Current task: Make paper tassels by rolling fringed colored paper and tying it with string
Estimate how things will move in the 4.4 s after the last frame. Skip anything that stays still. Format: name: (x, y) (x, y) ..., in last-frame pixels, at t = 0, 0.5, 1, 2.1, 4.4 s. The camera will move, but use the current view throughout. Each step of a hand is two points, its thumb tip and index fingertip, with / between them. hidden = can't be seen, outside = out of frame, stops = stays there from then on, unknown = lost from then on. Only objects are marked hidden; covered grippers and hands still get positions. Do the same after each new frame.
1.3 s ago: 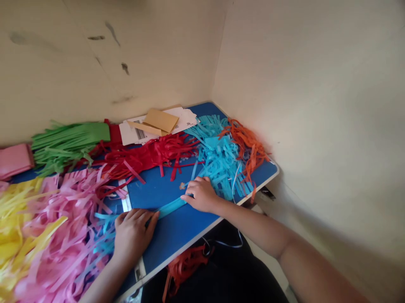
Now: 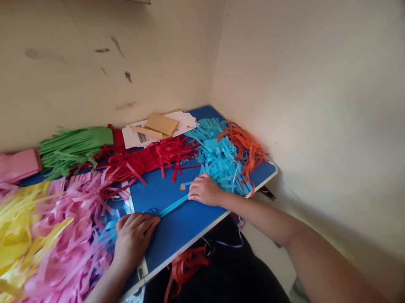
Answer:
light blue fringed paper tassel: (173, 206) (174, 204) (176, 203) (175, 207) (171, 269)
white string: (234, 181) (234, 181) (234, 181) (234, 181) (235, 217)
left hand: (157, 221)/(160, 219) (159, 212)/(158, 215) (169, 207)/(172, 208) (165, 212)/(161, 216) (159, 247)/(167, 249)
right hand: (186, 198)/(190, 198) (188, 194)/(189, 193) (179, 199)/(182, 198) (187, 196)/(190, 197) (180, 179)/(177, 179)

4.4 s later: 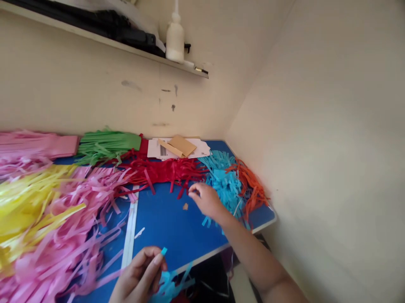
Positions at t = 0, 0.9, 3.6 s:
light blue fringed paper tassel: (166, 279) (174, 270) hidden
white string: (230, 252) (232, 236) (181, 257)
left hand: (163, 251)/(164, 260) (181, 263)/(180, 265) unknown
right hand: (189, 195)/(186, 194) (182, 260)/(182, 254) (191, 262)/(187, 267)

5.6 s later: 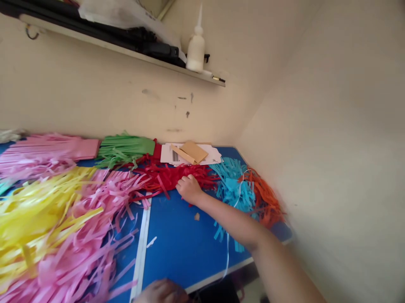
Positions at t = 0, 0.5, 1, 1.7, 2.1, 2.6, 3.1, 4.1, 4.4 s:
red fringed paper tassel: (180, 174) (176, 175) (180, 196) (189, 235) (178, 237) (179, 235) (178, 236) stops
right hand: (178, 187)/(178, 190) (175, 187)/(177, 183) (171, 193)/(177, 184) (241, 208)/(234, 203) (194, 249)/(190, 250) (191, 237)/(192, 240) (185, 227)/(189, 227) (195, 245)/(190, 233) (194, 234)/(192, 236)

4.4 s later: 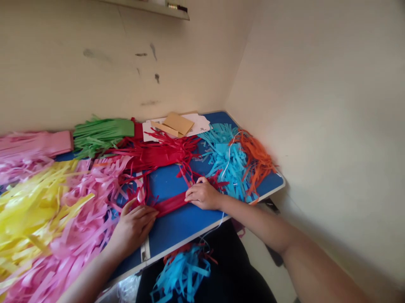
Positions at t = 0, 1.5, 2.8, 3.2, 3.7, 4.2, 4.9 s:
red fringed paper tassel: (170, 205) (173, 200) (176, 200) (176, 198) (174, 203) (177, 202) (178, 205)
left hand: (154, 217)/(160, 214) (162, 206)/(169, 205) (163, 204)/(159, 208) (168, 205)/(173, 204) (164, 206)/(170, 206) (166, 205)/(162, 208) (174, 207)/(176, 207)
right hand: (188, 200)/(187, 202) (181, 200)/(183, 199) (188, 194)/(192, 193) (185, 197)/(187, 198) (180, 197)/(182, 199) (187, 194)/(191, 195) (182, 201)/(185, 203)

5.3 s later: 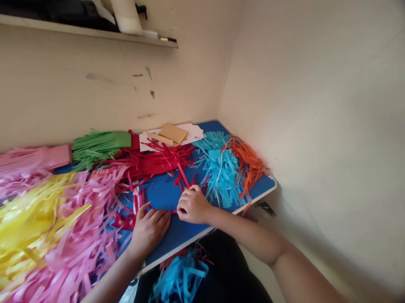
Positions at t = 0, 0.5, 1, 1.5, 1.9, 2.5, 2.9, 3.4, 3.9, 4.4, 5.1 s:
red fringed paper tassel: (174, 212) (176, 257) (173, 259) (168, 246) (168, 246) (167, 245) (172, 258) (173, 259) (167, 264) (168, 262) (168, 274)
white string: (218, 178) (218, 178) (218, 178) (218, 178) (218, 178) (215, 202) (215, 208) (215, 187) (209, 200) (211, 203) (211, 204)
left hand: (169, 216)/(172, 214) (151, 255)/(162, 244) (167, 247)/(172, 240) (168, 248)/(175, 247) unknown
right hand: (179, 209)/(181, 212) (162, 254)/(165, 255) (169, 245)/(174, 233) (169, 240)/(181, 235) (180, 191)/(178, 196) (204, 163)/(200, 161) (196, 177)/(192, 174) (182, 207)/(182, 207) (177, 235)/(173, 227) (179, 233)/(178, 233) (174, 241)/(178, 237)

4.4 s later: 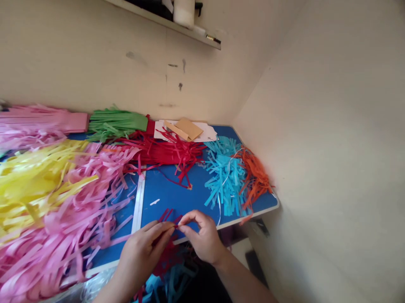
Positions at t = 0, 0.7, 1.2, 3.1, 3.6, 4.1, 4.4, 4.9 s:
red fringed paper tassel: (166, 252) (164, 264) (173, 255) (187, 261) (168, 261) (160, 269) (165, 271) (168, 274)
white string: (220, 205) (220, 205) (221, 207) (204, 207) (198, 217) (178, 236) (178, 235) (169, 227)
left hand: (172, 229)/(176, 228) (178, 236)/(177, 230) (178, 237)/(179, 232) (200, 241)/(194, 254) (167, 244)/(167, 238) (164, 234)/(160, 233) (167, 240)/(164, 240) (177, 241)/(174, 238)
right hand: (181, 226)/(180, 225) (176, 233)/(179, 230) (180, 231)/(179, 226) (216, 183)/(214, 189) (208, 185)/(206, 188) (178, 230)/(176, 236) (172, 234)/(171, 243) (179, 223)/(180, 232)

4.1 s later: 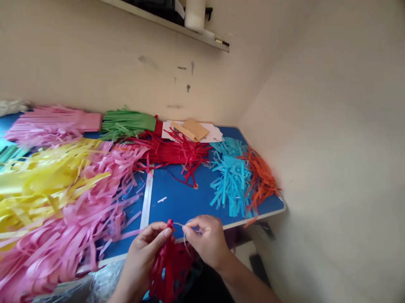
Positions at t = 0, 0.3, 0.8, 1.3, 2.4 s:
red fringed paper tassel: (168, 263) (172, 266) (175, 268) (166, 268) (166, 268)
white string: (184, 233) (185, 232) (176, 223) (234, 213) (247, 178)
left hand: (172, 230)/(167, 229) (175, 236)/(171, 235) (184, 237)/(181, 235) (150, 229)/(161, 224) (99, 204)/(100, 208)
right hand: (185, 227)/(183, 233) (179, 230)/(178, 239) (186, 219)/(187, 228) (245, 135)/(242, 144) (110, 231)/(105, 223)

